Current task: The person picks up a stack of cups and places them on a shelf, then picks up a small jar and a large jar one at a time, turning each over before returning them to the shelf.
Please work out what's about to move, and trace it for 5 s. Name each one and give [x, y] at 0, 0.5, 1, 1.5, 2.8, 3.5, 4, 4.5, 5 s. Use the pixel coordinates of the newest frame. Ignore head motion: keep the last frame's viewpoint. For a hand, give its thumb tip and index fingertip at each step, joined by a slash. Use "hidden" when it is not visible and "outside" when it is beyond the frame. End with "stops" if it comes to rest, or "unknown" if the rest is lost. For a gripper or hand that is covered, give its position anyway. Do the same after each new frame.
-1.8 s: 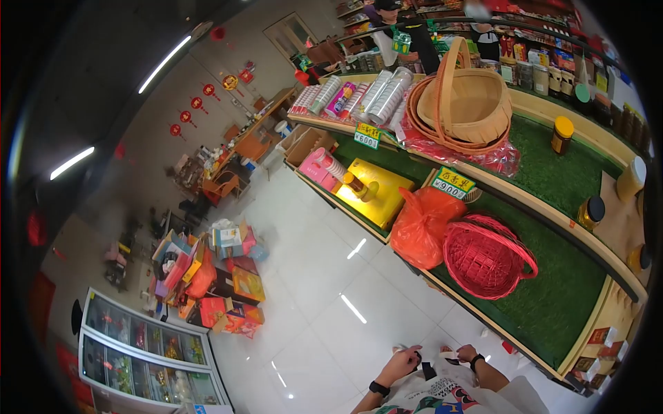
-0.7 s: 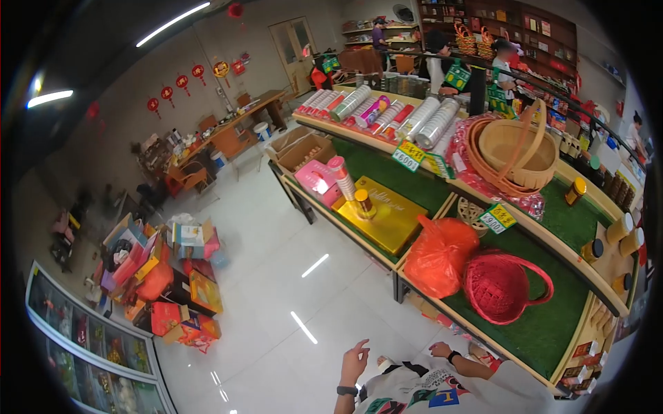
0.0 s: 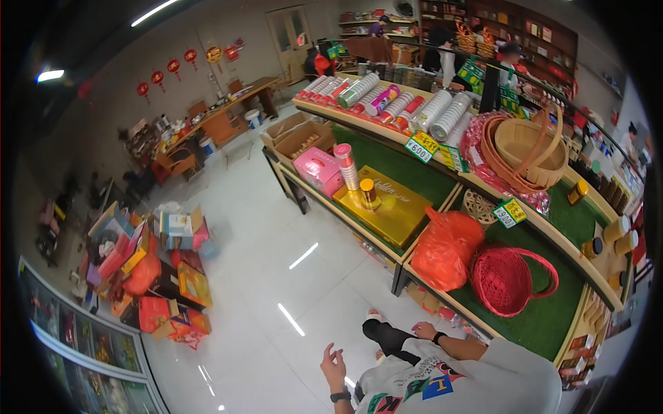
left hand: [340, 351]/[333, 344] [295, 334]/[290, 329] [290, 329]/[276, 322] [299, 281]/[285, 261] [296, 231]/[306, 217] [274, 221]/[277, 210] [295, 199]/[299, 193] [328, 194]/[335, 190] [353, 191]/[360, 177]
right hand: [414, 330]/[411, 330] [382, 327]/[379, 328] [362, 322]/[361, 323] [315, 284]/[315, 275] [301, 226]/[299, 234] [304, 224]/[303, 221] [325, 198]/[323, 194] [357, 196]/[357, 193] [364, 199]/[377, 194]

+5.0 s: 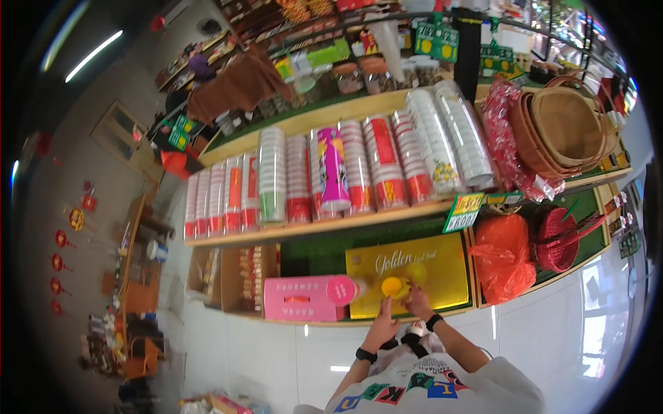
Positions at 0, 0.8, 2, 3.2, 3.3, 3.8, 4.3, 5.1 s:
small honey jar with yellow lid: [393, 288] [396, 292] [389, 328] outside outside outside hidden hidden
left hand: [400, 320]/[388, 296] [393, 304]/[389, 281] [382, 331]/[389, 316] outside outside outside unknown
right hand: [400, 301]/[407, 282] [389, 303]/[401, 283] [380, 337]/[395, 322] outside/[500, 412] outside outside/[539, 413] unknown

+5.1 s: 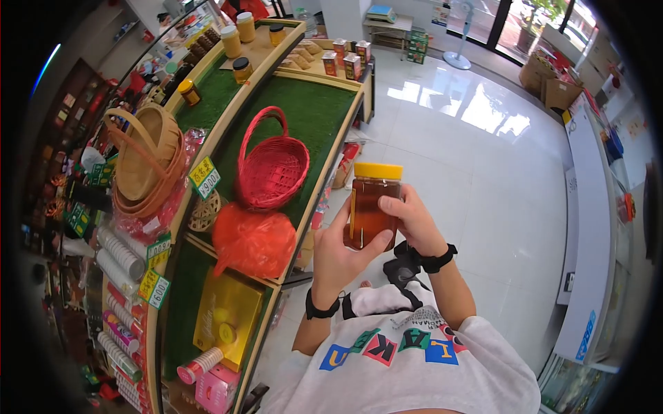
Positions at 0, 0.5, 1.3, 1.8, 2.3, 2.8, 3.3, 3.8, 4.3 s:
small honey jar with yellow lid: [374, 207] [454, 75] [438, 23] [391, 99] [357, 123] [329, 122] [325, 118] [334, 90] [340, 15]
left hand: [388, 233]/[363, 195] [461, 90]/[430, 64] [452, 31]/[421, 12] [397, 111]/[381, 84] [357, 129]/[354, 105] [341, 121]/[309, 108] [337, 117]/[308, 99] [347, 90]/[325, 74] [356, 17]/[325, 0]
right hand: [379, 199]/[367, 193] [481, 81]/[454, 81] [462, 22]/[436, 34] [394, 115]/[378, 103] [363, 137]/[348, 128] [328, 138]/[325, 127] [326, 135]/[319, 127] [335, 101]/[327, 92] [346, 27]/[329, 18]

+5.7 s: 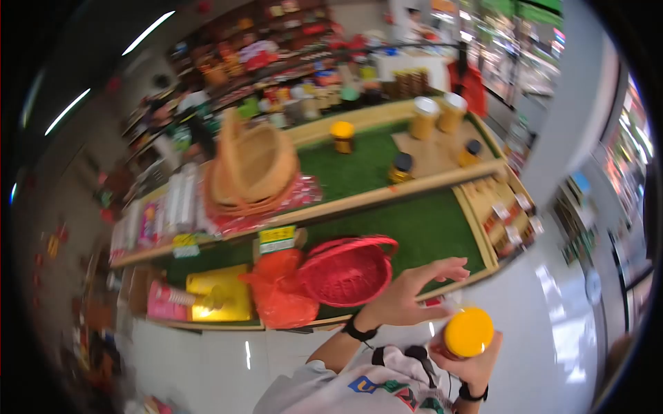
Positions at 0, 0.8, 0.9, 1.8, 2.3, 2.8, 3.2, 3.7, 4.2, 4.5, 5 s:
small honey jar with yellow lid: [464, 335] [436, 358] [447, 357] [556, 338] [575, 297] [608, 271] [612, 259] [587, 260] [554, 269] [528, 280] [498, 263]
left hand: [453, 320]/[462, 260] [442, 372]/[458, 350] [452, 369]/[469, 347] [545, 356]/[555, 319] [570, 320]/[567, 279] [611, 285]/[594, 261] [599, 249]/[608, 264] [587, 294]/[575, 253] [552, 289]/[543, 255] [525, 294]/[522, 267] [498, 276]/[492, 256]
right hand: [431, 356]/[451, 330] [417, 362]/[428, 333] [429, 362]/[437, 332] [542, 346]/[548, 333] [578, 303]/[567, 297] [612, 279]/[602, 276] [616, 275]/[613, 263] [598, 274]/[596, 255] [554, 288]/[552, 262] [522, 299]/[522, 279] [492, 272]/[495, 259]

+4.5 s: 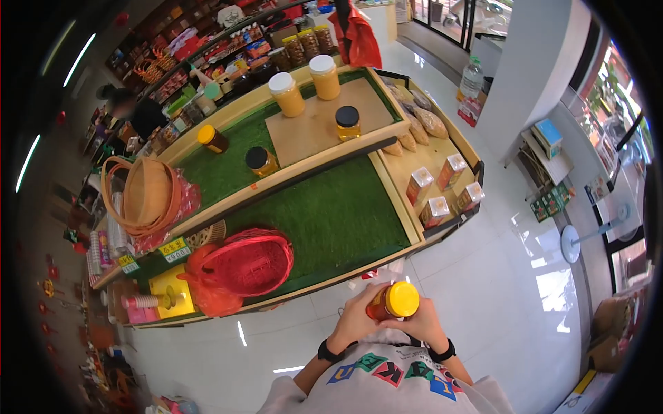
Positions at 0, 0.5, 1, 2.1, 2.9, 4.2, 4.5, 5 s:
small honey jar with yellow lid: [396, 301] [378, 264] [372, 267] [381, 228] [387, 234] stops
large pale honey jar with white lid: [287, 94] [287, 94] [287, 94] [287, 94] [285, 94] [258, 187] [284, 190] [307, 217]
left hand: [393, 317]/[388, 283] [378, 279]/[372, 254] [360, 280]/[361, 264] [314, 170]/[315, 158] [300, 88]/[269, 86] [233, 203]/[225, 172] [271, 211]/[242, 170] [258, 243]/[293, 185]
right hand: [382, 326]/[393, 296] [365, 277]/[377, 257] [365, 278]/[375, 262] [381, 237]/[388, 221] [394, 238]/[397, 216] [318, 170]/[297, 180] [329, 173]/[310, 179] [336, 247]/[328, 239]

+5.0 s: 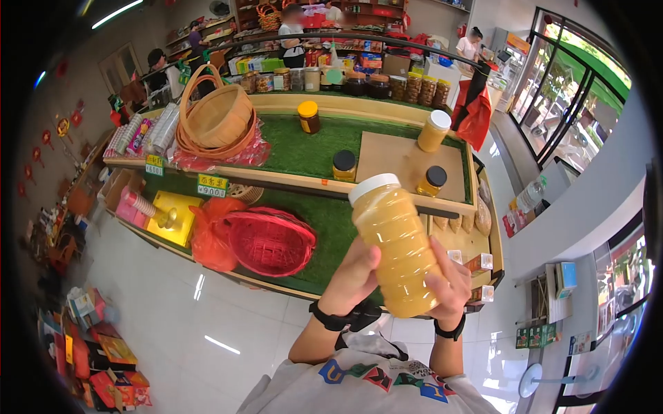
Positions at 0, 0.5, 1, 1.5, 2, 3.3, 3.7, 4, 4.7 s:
large pale honey jar with white lid: [397, 245] [429, 328] [488, 331] [470, 325] [407, 352] [311, 370] [272, 374] [263, 370] [293, 306]
left hand: [373, 248]/[401, 214] [443, 383]/[471, 296] [512, 359]/[510, 323] [490, 352]/[473, 305] [413, 342]/[426, 329] [314, 384]/[302, 362] [272, 383]/[265, 366] [263, 376]/[257, 362] [299, 315]/[288, 295]
right hand: [407, 282]/[421, 274] [465, 380]/[459, 335] [491, 371]/[482, 348] [463, 366]/[495, 336] [437, 381]/[450, 352] [308, 394]/[315, 364] [269, 393]/[278, 368] [255, 391]/[265, 364] [290, 330]/[294, 302]

